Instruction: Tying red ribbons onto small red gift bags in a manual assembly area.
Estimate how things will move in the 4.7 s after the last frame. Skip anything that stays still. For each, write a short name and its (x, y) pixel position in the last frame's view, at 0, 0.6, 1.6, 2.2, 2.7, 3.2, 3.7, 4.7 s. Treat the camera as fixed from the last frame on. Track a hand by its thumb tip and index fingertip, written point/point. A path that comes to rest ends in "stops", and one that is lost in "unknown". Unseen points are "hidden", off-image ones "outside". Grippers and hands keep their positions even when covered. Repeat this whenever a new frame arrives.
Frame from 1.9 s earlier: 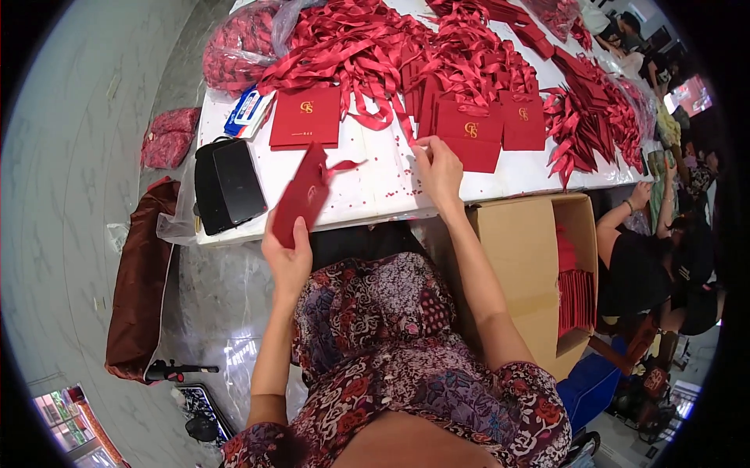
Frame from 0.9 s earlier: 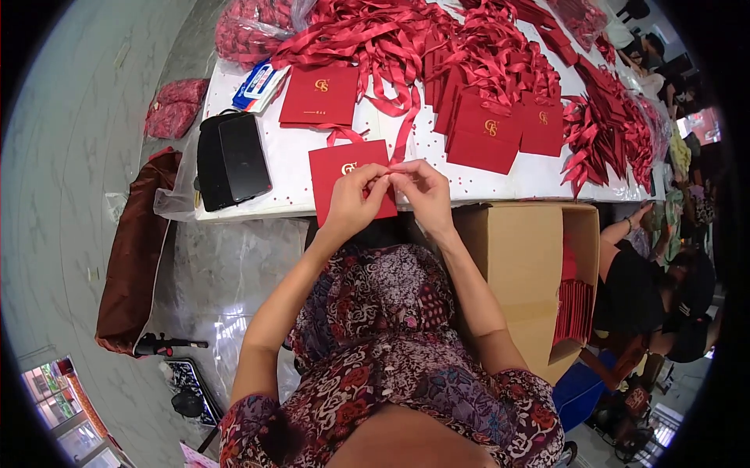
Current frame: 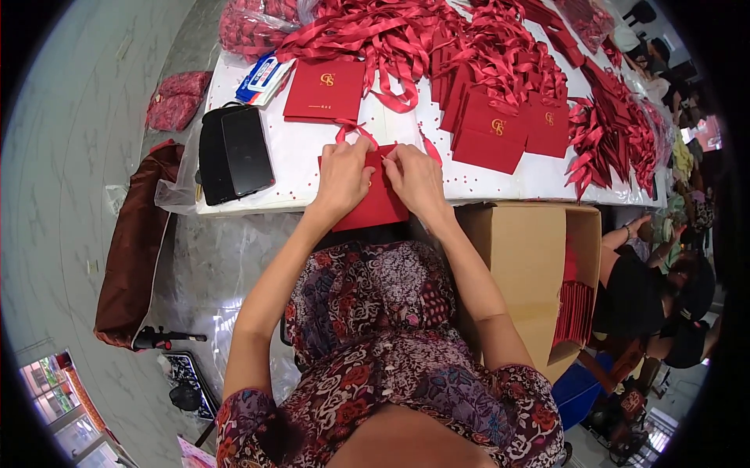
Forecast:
red gift bag with gold logo: (364, 190) (362, 194) (344, 186) (336, 181) (336, 181) (336, 181) (336, 181) (354, 186)
red satin ribbon: (429, 147) (429, 148) (401, 196) (378, 164) (379, 163) (386, 169) (373, 172) (408, 154)
left hand: (372, 171)/(371, 149) (370, 174)/(380, 160) (367, 173)/(370, 164) (352, 152)/(345, 142) (381, 200)/(385, 190) (393, 193)/(395, 189) (346, 181)/(352, 176) (347, 165)/(346, 150)
right hand: (388, 159)/(395, 161) (386, 166)/(395, 165) (374, 151)/(377, 157) (385, 182)/(391, 177) (375, 143)/(376, 142) (383, 138)/(382, 138) (387, 171)/(381, 151) (362, 162)/(370, 158)

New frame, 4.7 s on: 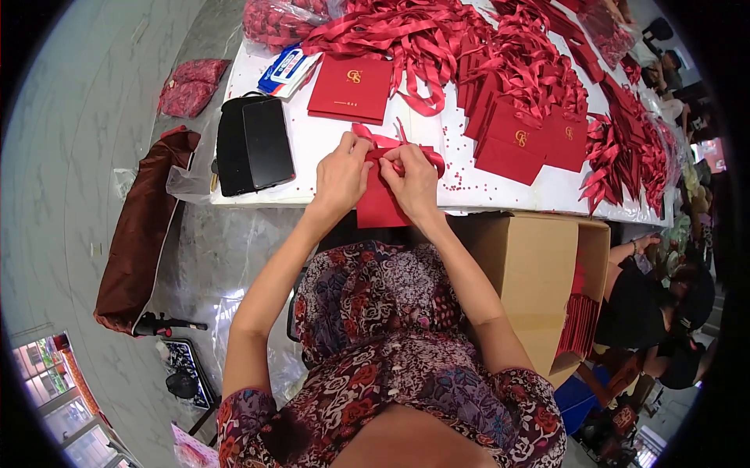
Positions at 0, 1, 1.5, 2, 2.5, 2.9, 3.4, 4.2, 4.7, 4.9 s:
red gift bag with gold logo: (384, 188) (395, 197) (396, 201) (391, 212) (396, 208) (396, 210) (407, 190) (437, 154) (512, 140) (508, 119)
red satin ribbon: (431, 158) (391, 192) (411, 200) (407, 204) (410, 202) (408, 202) (415, 194) (434, 118) (518, 117) (513, 94)
left hand: (370, 164)/(369, 149) (380, 169)/(377, 161) (387, 175)/(388, 169) (382, 164)/(370, 156) (388, 151)/(378, 148) (387, 151)/(381, 154) (386, 170)/(375, 144) (426, 145)/(405, 123) (475, 160)/(468, 116) (467, 158)/(463, 116)
right hand: (384, 163)/(392, 159) (396, 157)/(396, 155) (384, 147)/(387, 152) (398, 153)/(411, 154) (403, 144)/(407, 145) (400, 147)/(400, 147) (422, 139)/(418, 139) (461, 154)/(481, 127) (493, 159)/(530, 138) (483, 139)/(515, 112)

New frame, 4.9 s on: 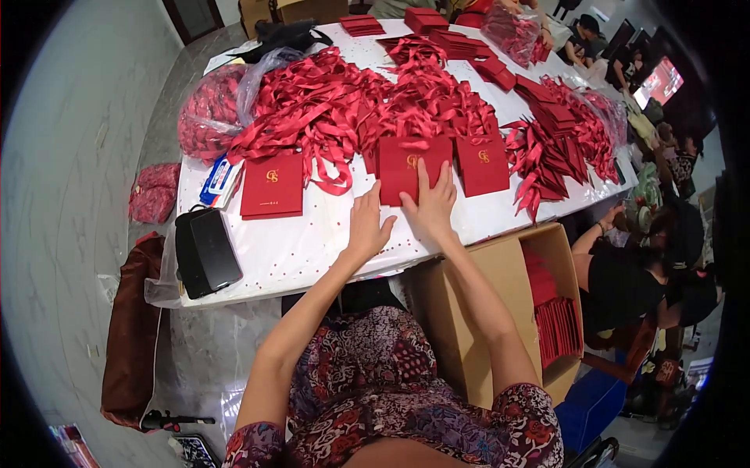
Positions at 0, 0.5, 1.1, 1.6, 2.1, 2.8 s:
red gift bag with gold logo: (414, 170) (407, 138) (411, 154) stops
red satin ribbon: (414, 144) (407, 115) (413, 131) stops
bunch of red ribbons: (291, 131) (291, 131) (291, 131) (288, 131) (295, 151) (296, 157)
stack of flat red gift bags: (272, 186) (272, 186) (272, 186) (272, 186) (273, 189) (278, 204)
left hand: (391, 218)/(375, 182) (329, 209)/(314, 179) (310, 216)/(268, 190) (310, 215)/(272, 189) (310, 213)/(272, 188) (316, 235)/(281, 215)
right hand: (401, 195)/(423, 159) (396, 164)/(415, 130) (308, 146)/(306, 103) (328, 127)/(319, 111) (333, 146)/(322, 121) (352, 217)/(345, 205)

